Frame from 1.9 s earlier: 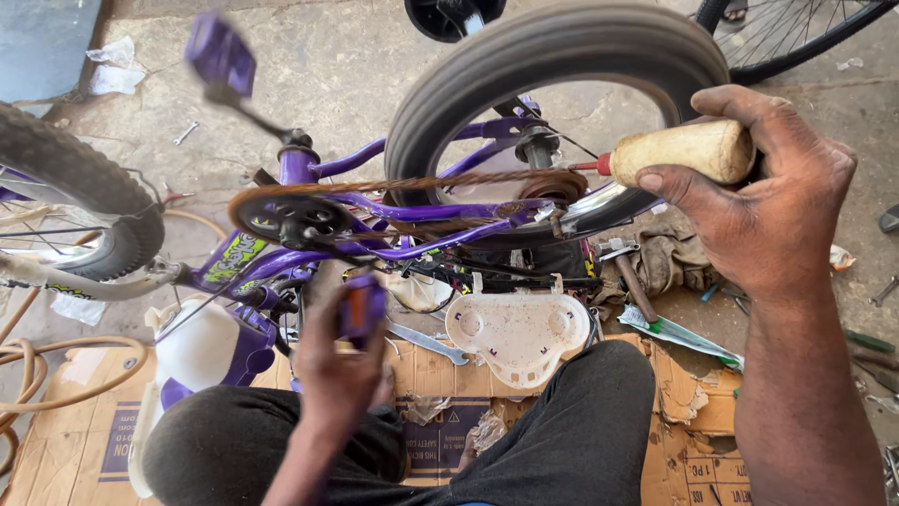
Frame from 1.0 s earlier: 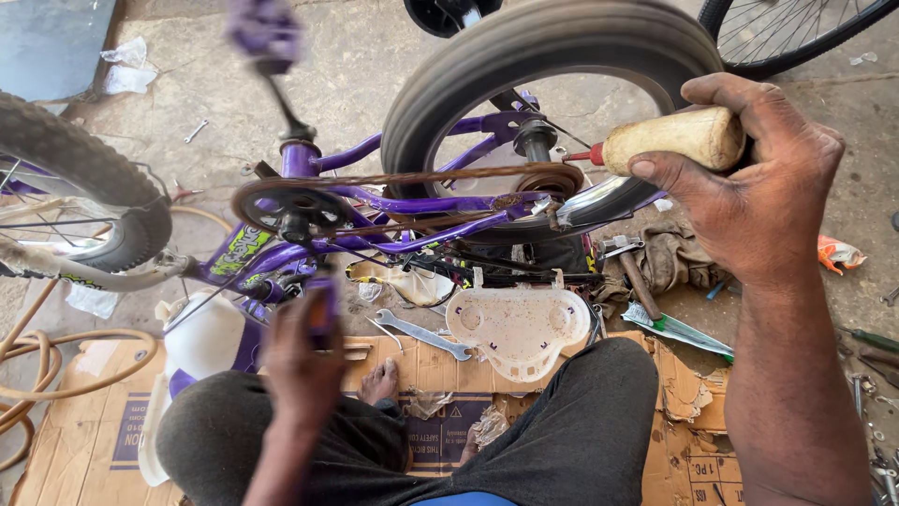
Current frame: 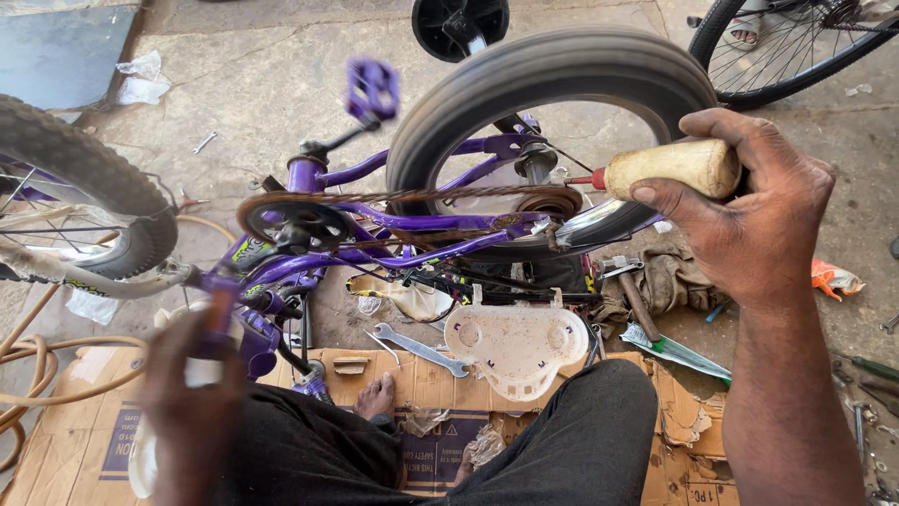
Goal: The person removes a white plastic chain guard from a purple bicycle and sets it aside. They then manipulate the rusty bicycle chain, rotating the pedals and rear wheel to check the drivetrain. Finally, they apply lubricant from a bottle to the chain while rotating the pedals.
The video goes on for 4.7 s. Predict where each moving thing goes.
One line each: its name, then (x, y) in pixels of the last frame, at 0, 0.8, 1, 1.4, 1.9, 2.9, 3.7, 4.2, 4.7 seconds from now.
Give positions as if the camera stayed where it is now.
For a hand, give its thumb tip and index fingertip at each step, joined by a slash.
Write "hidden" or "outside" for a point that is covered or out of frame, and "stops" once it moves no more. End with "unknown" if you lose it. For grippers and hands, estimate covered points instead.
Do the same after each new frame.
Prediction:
oil bottle with red nozzle: (667, 171) (664, 166) (658, 165) (658, 165) (656, 163) (662, 161) (680, 195) (673, 211) (676, 209)
purple bicycle pedal: (216, 315) (246, 331) (219, 267) (339, 322) (368, 280) (306, 315) (338, 316) (333, 315) (331, 317)
left hand: (235, 338)/(216, 311) (258, 342)/(231, 319) (246, 314)/(202, 301) (352, 357)/(329, 327) (382, 341)/(354, 312) (325, 341)/(316, 338) (360, 345)/(342, 334) (349, 344)/(330, 340) (347, 345)/(327, 341)
right hand: (636, 180)/(686, 123) (631, 173)/(679, 123) (626, 175)/(675, 123) (625, 173)/(677, 124) (622, 174)/(671, 125) (636, 171)/(682, 125) (663, 197)/(711, 151) (657, 214)/(708, 173) (655, 212)/(706, 173)

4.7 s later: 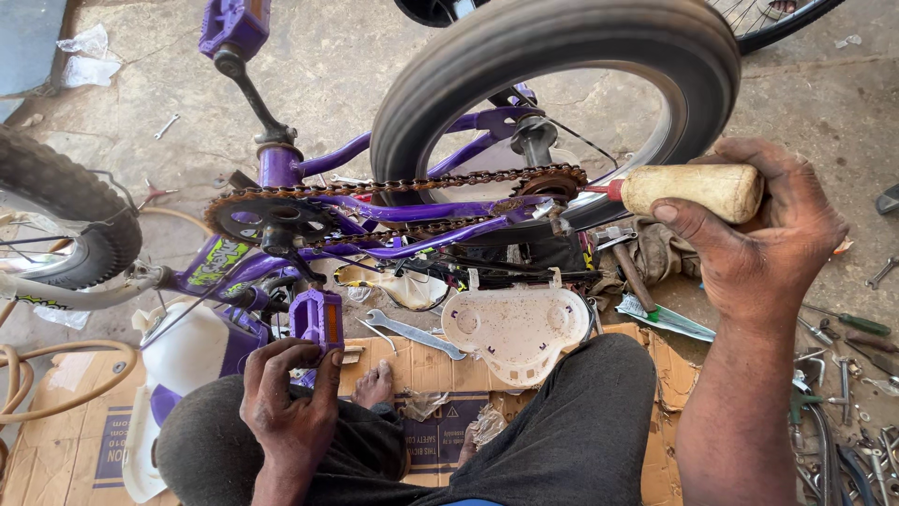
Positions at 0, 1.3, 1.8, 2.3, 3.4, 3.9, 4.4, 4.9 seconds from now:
oil bottle with red nozzle: (687, 193) (656, 195) (653, 196) (689, 184) (702, 179) (695, 142) (725, 172) (699, 192)
purple bicycle pedal: (316, 323) (311, 324) (371, 309) (375, 303) (376, 287) (374, 294) (371, 327) (327, 329)
left hand: (336, 351)/(314, 350) (346, 343)/(321, 336) (413, 337)/(373, 313) (412, 336)/(370, 309) (427, 341)/(377, 309) (422, 349)/(375, 320) (395, 380)/(366, 360) (348, 361)/(319, 356)
right hand: (665, 197)/(720, 150) (631, 206)/(679, 164) (631, 205)/(679, 166) (673, 189)/(714, 151) (697, 185)/(753, 135) (701, 141)/(752, 94) (714, 173)/(778, 123) (720, 184)/(773, 153)

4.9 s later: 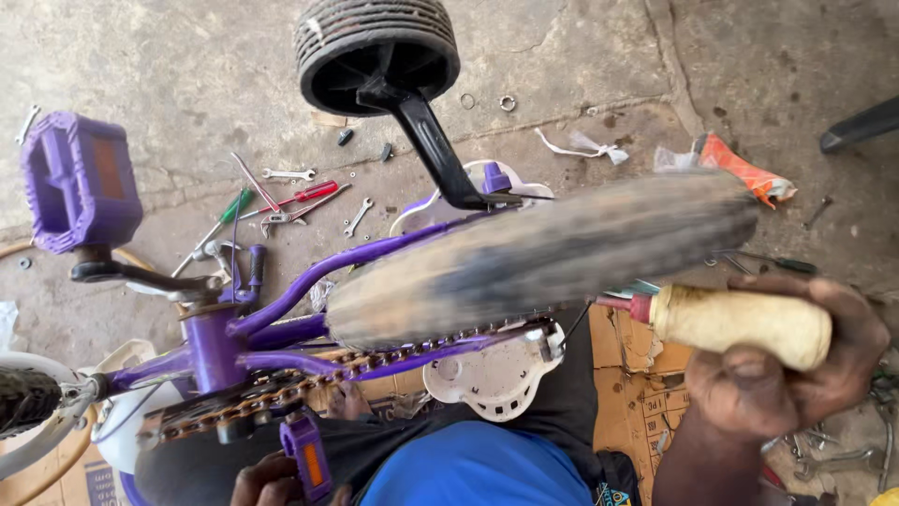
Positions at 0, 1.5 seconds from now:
oil bottle with red nozzle: (735, 325) (705, 323)
purple bicycle pedal: (305, 455) (319, 483)
left hand: (336, 463)/(303, 474) (500, 380)/(501, 365)
right hand: (769, 338)/(827, 279) (690, 361)/(768, 291)

